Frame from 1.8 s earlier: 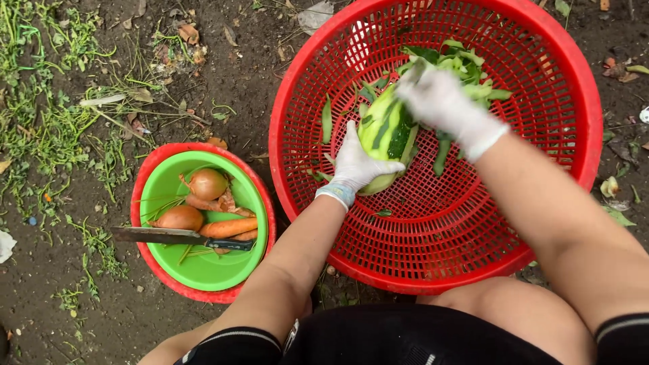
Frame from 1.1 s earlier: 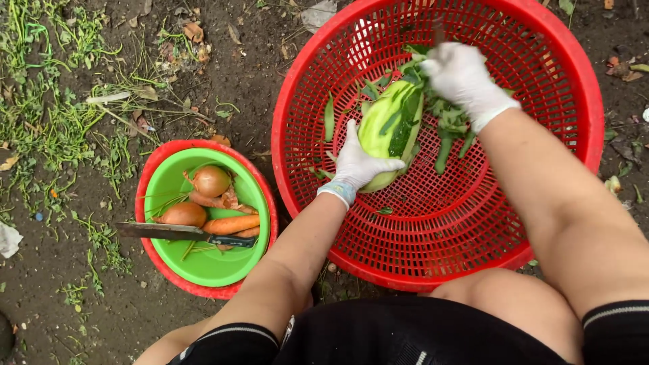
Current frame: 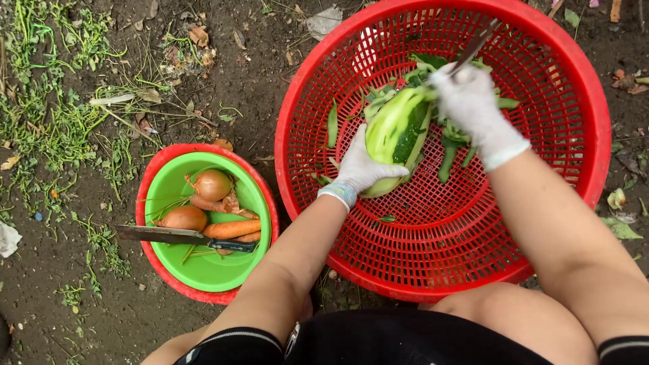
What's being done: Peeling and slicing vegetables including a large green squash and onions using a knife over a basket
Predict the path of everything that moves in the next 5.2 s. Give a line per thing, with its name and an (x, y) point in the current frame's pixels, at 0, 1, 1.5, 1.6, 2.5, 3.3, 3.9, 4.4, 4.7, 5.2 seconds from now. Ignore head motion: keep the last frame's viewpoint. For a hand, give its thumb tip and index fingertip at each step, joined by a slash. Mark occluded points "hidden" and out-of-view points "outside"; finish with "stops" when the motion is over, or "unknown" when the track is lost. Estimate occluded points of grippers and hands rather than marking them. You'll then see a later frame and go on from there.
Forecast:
large green squash: (394, 137) (388, 133) (390, 140) (385, 137) (387, 137) (390, 142) (389, 138) (388, 142) (388, 149) (389, 139)
metal vegetable peeler: (473, 51) (480, 65) (484, 72) (475, 75) hidden (488, 75) (506, 98) (465, 147) (498, 125) (517, 119)
left hand: (405, 173)/(360, 120) (392, 167)/(376, 121) (389, 169)/(376, 117) (385, 168)/(373, 118) (379, 170)/(371, 126) (383, 171)/(375, 128) (379, 165)/(375, 125) (376, 159)/(369, 126) (380, 166)/(367, 123) (407, 219)/(416, 206)
right hand: (432, 75)/(428, 88) (383, 151)/(379, 144) (454, 75)/(454, 75) (439, 83)/(437, 86) (393, 151)/(391, 148) (460, 73)/(460, 77) (476, 85)/(474, 90) (440, 123)/(428, 130) (464, 103)/(458, 105) (490, 110)/(484, 112)

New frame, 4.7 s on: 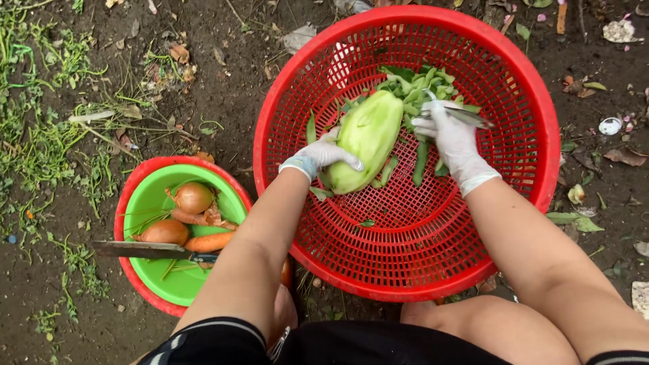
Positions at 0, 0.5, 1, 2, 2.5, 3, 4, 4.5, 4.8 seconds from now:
large green squash: (364, 141) (363, 130) (363, 130) (363, 130) (363, 130) (395, 115) (403, 108) (380, 142) (384, 145)
metal vegetable peeler: (461, 115) (479, 108) (448, 107) (489, 119) stops
large black-handled knife: (160, 251) (160, 251) (160, 251) (220, 137) (163, 125) (494, 136) (467, 107) (468, 101) (461, 121)
left hand: (361, 164)/(347, 124) (388, 214)/(396, 202) (345, 163)/(336, 145) (246, 128)/(246, 132) (248, 121)/(244, 116) (433, 147)/(423, 67) (420, 144)/(433, 72) (404, 172)/(419, 117) (367, 175)/(349, 108)
right hand: (437, 102)/(432, 104) (461, 108)/(457, 111) (454, 113)/(454, 119) unknown

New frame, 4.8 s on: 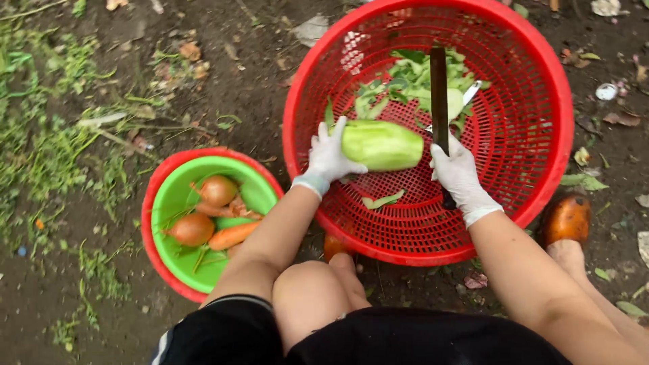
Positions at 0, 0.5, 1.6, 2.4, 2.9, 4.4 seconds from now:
large green squash: (377, 145) (394, 156) (378, 163) (373, 164) (345, 162) (405, 149)
large black-handled knife: (440, 117) (444, 128) (431, 138) (399, 92) (385, 131) (435, 133)
left hand: (364, 173)/(343, 116) (353, 175)/(367, 141) (390, 117)/(383, 114) (386, 158)/(369, 118) (337, 145)/(330, 117) (379, 124)/(396, 141)
right hand: (432, 147)/(428, 139) (441, 156)/(433, 141) (424, 156)/(419, 144) (397, 120)/(391, 106) (386, 154)/(382, 142) (436, 137)/(427, 142)

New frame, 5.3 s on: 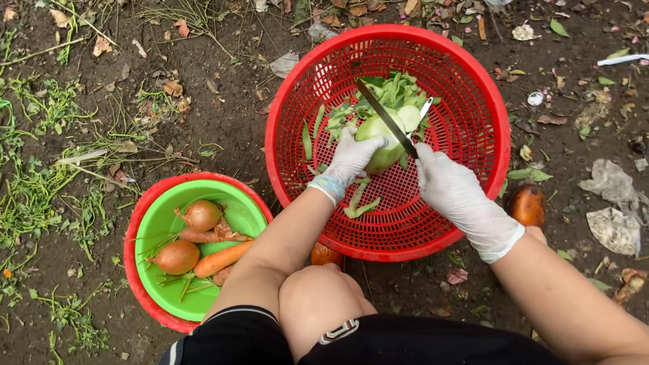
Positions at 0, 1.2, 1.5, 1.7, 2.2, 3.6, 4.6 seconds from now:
large green squash: (381, 142) (389, 143) (385, 135) (376, 125) stops
large black-handled knife: (392, 124) (374, 119) (369, 127) (366, 132) (360, 144) hidden hidden
pale green squash wedge: hidden hidden hidden hidden (359, 188) (361, 169) (336, 126)
pale squash quarter: hidden hidden hidden hidden hidden (374, 147) (400, 97)
left hand: (385, 140)/(360, 129) (390, 146)/(367, 131) (385, 136)/(363, 128) (375, 135)/(356, 127) (360, 191)/(352, 185) (358, 160)/(368, 159) (342, 136)/(345, 133)
right hand: (419, 163)/(420, 151) (413, 176)/(414, 168) (397, 187)/(400, 178) (388, 189)/(390, 173) (374, 171)/(377, 166) (395, 166)/(393, 157) (398, 196)/(398, 188)

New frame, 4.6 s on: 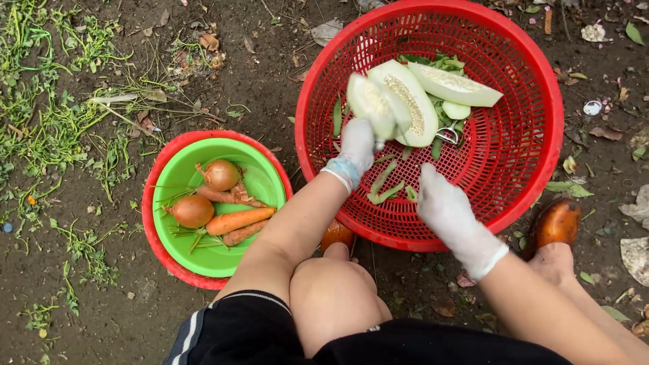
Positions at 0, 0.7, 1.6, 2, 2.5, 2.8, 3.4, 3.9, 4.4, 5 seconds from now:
large black-handled knife: hidden (429, 142) (402, 123) (400, 125) (402, 113) (399, 102) (416, 122) (406, 101) (374, 144) (373, 139)
pale green squash wedge: (370, 106) (349, 123) (379, 100) (381, 97) (402, 113) (409, 116) (371, 111) (387, 127) (383, 117) (394, 124)
left hand: (374, 118)/(378, 115) (353, 118)/(342, 107) (377, 99)/(363, 94) (378, 94)/(369, 86) (396, 108)/(403, 108) (399, 112)/(409, 111) (376, 116)/(382, 104) (374, 108)/(399, 120) (369, 99)/(394, 112) (381, 103)/(402, 120)
right hand: (426, 188)/(428, 179) (434, 181)/(436, 173) (424, 179)/(427, 160) (427, 183)/(429, 160) (425, 157)/(428, 142) (424, 151)/(425, 138) (419, 150)/(424, 137) (429, 122)/(424, 103) (406, 168)/(398, 150) (417, 150)/(411, 131)

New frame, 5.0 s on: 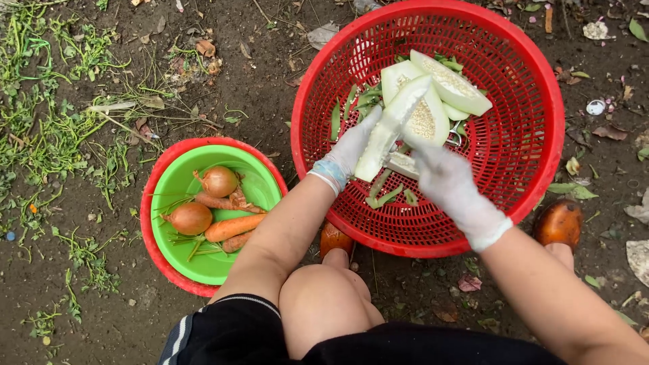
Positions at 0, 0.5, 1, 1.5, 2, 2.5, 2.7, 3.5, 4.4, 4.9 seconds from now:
large black-handled knife: (371, 145) (370, 140) (387, 115) (432, 129) (459, 125) (446, 115) (449, 130) (516, 151) (454, 127) (357, 170)
pale green squash wedge: (391, 127) (369, 117) (401, 140) (375, 133) (347, 119) (274, 146) (258, 192) (264, 206) stops
white seedy squash strip: (402, 164) (402, 164) (402, 164) (402, 164) (402, 164) (402, 164) (402, 164) (423, 177) (373, 176) (363, 150)
left hand: (378, 107)/(400, 124) (363, 100)/(380, 94) (388, 121)/(406, 122) (386, 152)/(378, 127) (376, 140)/(363, 117) (317, 154)/(304, 146) (285, 181)/(274, 178) (408, 159)/(398, 158) (365, 142)/(389, 145) (352, 134)/(373, 138)
right hand: (415, 156)/(409, 137) (392, 177)/(403, 137) (412, 146)/(418, 133) (439, 152)/(436, 156) (465, 138)/(445, 146) (435, 152)/(430, 161) (436, 161)/(431, 170) (482, 174)/(477, 174) (425, 165)/(426, 136) (376, 202)/(373, 165)

